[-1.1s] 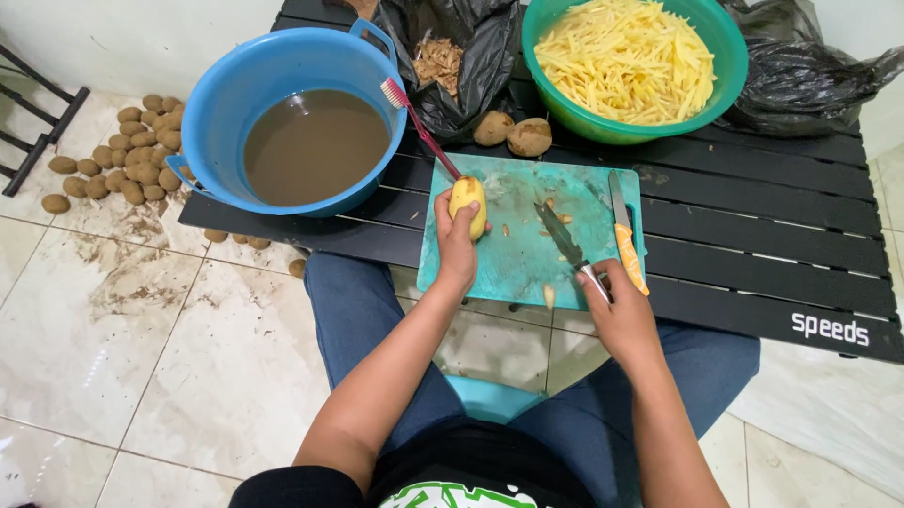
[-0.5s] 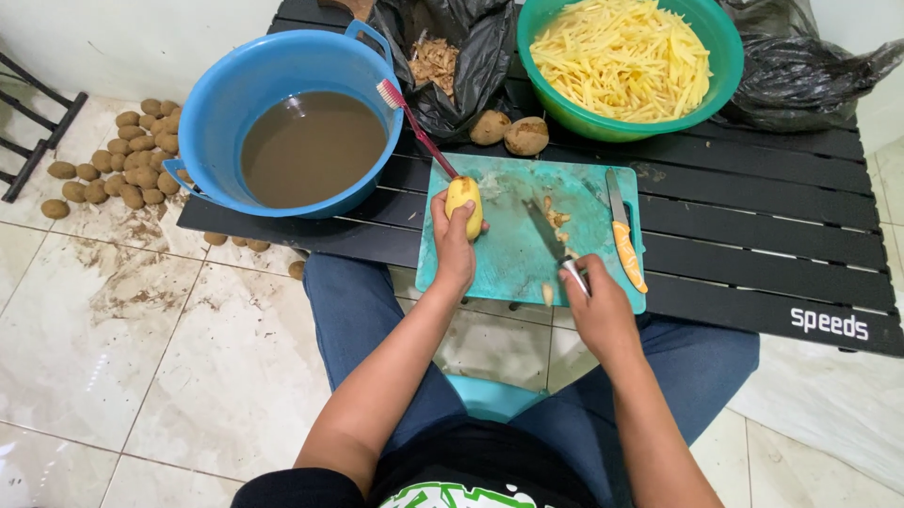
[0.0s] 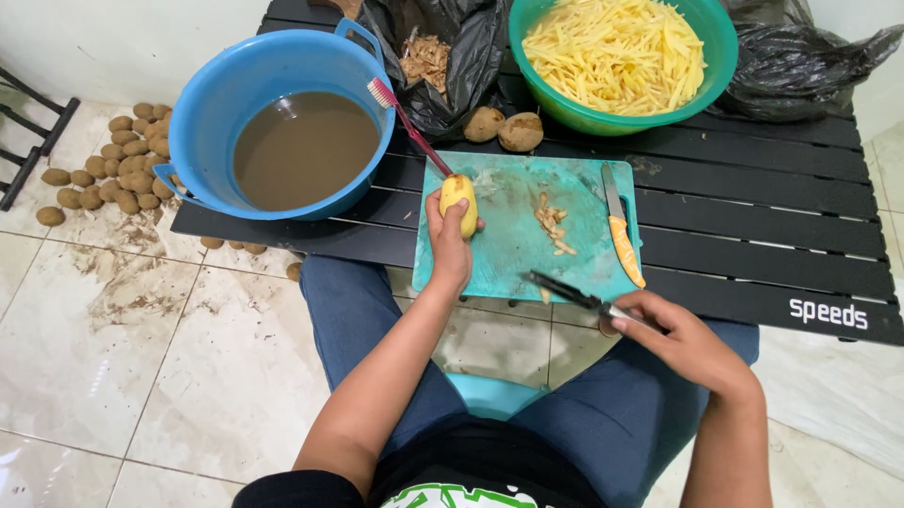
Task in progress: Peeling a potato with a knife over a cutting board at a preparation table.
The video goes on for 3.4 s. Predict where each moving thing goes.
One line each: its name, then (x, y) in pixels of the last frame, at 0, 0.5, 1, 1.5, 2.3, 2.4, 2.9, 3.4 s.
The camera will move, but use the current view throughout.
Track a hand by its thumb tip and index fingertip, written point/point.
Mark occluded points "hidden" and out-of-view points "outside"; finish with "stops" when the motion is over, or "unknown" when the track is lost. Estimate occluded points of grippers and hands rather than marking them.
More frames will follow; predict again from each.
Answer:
partly peeled potato: (458, 205) (457, 205) (458, 205) (460, 203) (465, 195) (475, 195) (505, 207) (495, 197)
black-handled peeling knife: (582, 299) (593, 263) (591, 262) (583, 260) (556, 230) (555, 227) (552, 220) (518, 225)
left hand: (461, 202)/(454, 193) (463, 199)/(452, 190) (463, 199)/(451, 190) (465, 199)/(454, 188) (449, 179)/(467, 175) (457, 178)/(477, 177) (493, 192)/(500, 189) (473, 182)/(504, 184)
right hand: (618, 323)/(609, 316) (617, 286)/(615, 270) (613, 287)/(610, 273) (604, 288)/(604, 276) (573, 265)/(567, 261) (569, 262)/(565, 255) (563, 243)/(566, 238) (527, 255)/(540, 240)

